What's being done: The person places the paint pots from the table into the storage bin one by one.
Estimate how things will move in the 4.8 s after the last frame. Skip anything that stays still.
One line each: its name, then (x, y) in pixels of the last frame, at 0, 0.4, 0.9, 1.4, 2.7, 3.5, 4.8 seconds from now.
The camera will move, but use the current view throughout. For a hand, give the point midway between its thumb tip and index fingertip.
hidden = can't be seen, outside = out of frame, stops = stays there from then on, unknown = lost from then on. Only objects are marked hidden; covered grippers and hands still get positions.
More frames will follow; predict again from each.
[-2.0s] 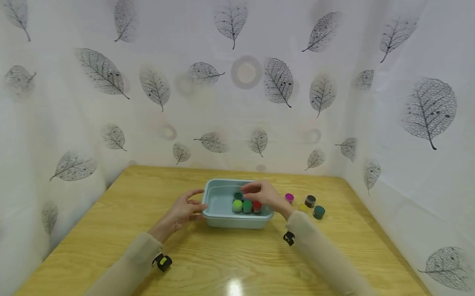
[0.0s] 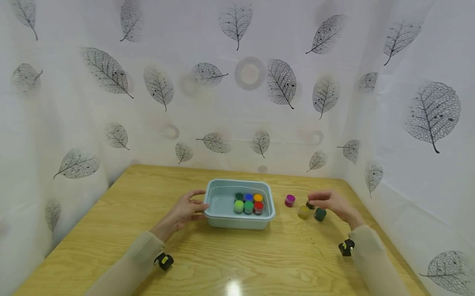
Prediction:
dark teal paint pot: (320, 214) (320, 214) (320, 214) (321, 212) (305, 207) (276, 193) (245, 192)
right hand: (310, 200) (318, 207) (318, 214) (319, 212) (302, 207) (274, 193) (243, 192)

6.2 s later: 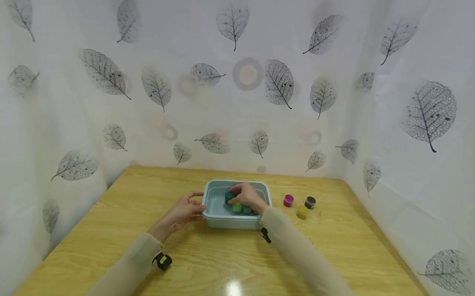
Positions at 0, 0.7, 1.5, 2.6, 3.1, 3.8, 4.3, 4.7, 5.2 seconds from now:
right hand: (227, 198) (229, 197) (229, 195) (257, 189) (268, 192) (291, 197) (302, 201) (301, 208) (301, 212)

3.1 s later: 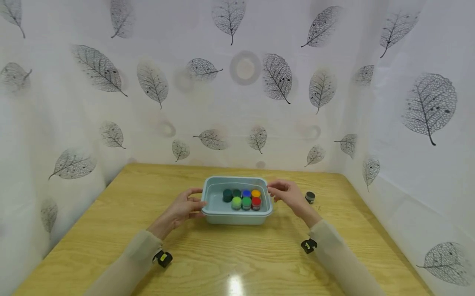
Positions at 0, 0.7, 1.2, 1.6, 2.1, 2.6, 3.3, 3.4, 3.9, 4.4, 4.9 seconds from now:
yellow paint pot: (301, 208) (301, 208) (301, 208) (301, 208) (301, 207) (299, 205) (283, 198) (280, 196) (266, 192) (263, 192) (250, 194)
right hand: (267, 188) (290, 193) (301, 197) (301, 203) (300, 207) (297, 205) (281, 197) (278, 195) (263, 192) (260, 192) (247, 193)

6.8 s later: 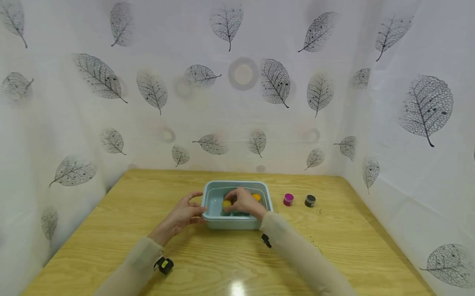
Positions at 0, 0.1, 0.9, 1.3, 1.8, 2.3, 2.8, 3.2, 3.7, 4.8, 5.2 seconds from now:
right hand: (224, 207) (224, 207) (223, 206) (225, 205) (229, 201) (243, 193) (261, 188) (275, 187) (285, 189) (285, 201) (283, 199)

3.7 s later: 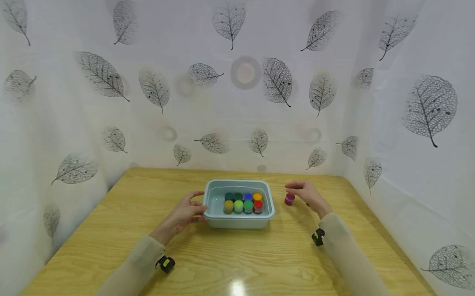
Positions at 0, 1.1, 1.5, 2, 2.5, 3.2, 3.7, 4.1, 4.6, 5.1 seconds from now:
magenta paint pot: (289, 199) (288, 199) (286, 197) (283, 191) (279, 186) (264, 187) (251, 190) (243, 191) (232, 193) (223, 197)
right hand: (286, 188) (286, 201) (285, 199) (282, 192) (277, 186) (261, 187) (247, 192) (238, 192) (229, 194) (221, 198)

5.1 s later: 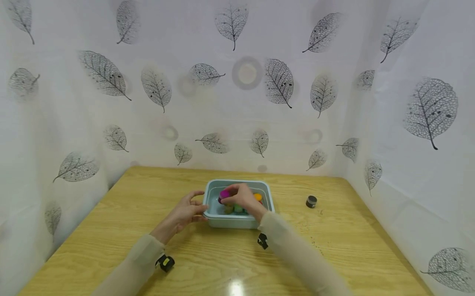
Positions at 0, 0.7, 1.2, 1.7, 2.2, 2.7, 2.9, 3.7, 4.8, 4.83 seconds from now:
right hand: (221, 197) (217, 199) (217, 201) (219, 199) (220, 196) (222, 195) (227, 191) (251, 190) (298, 196) (299, 197)

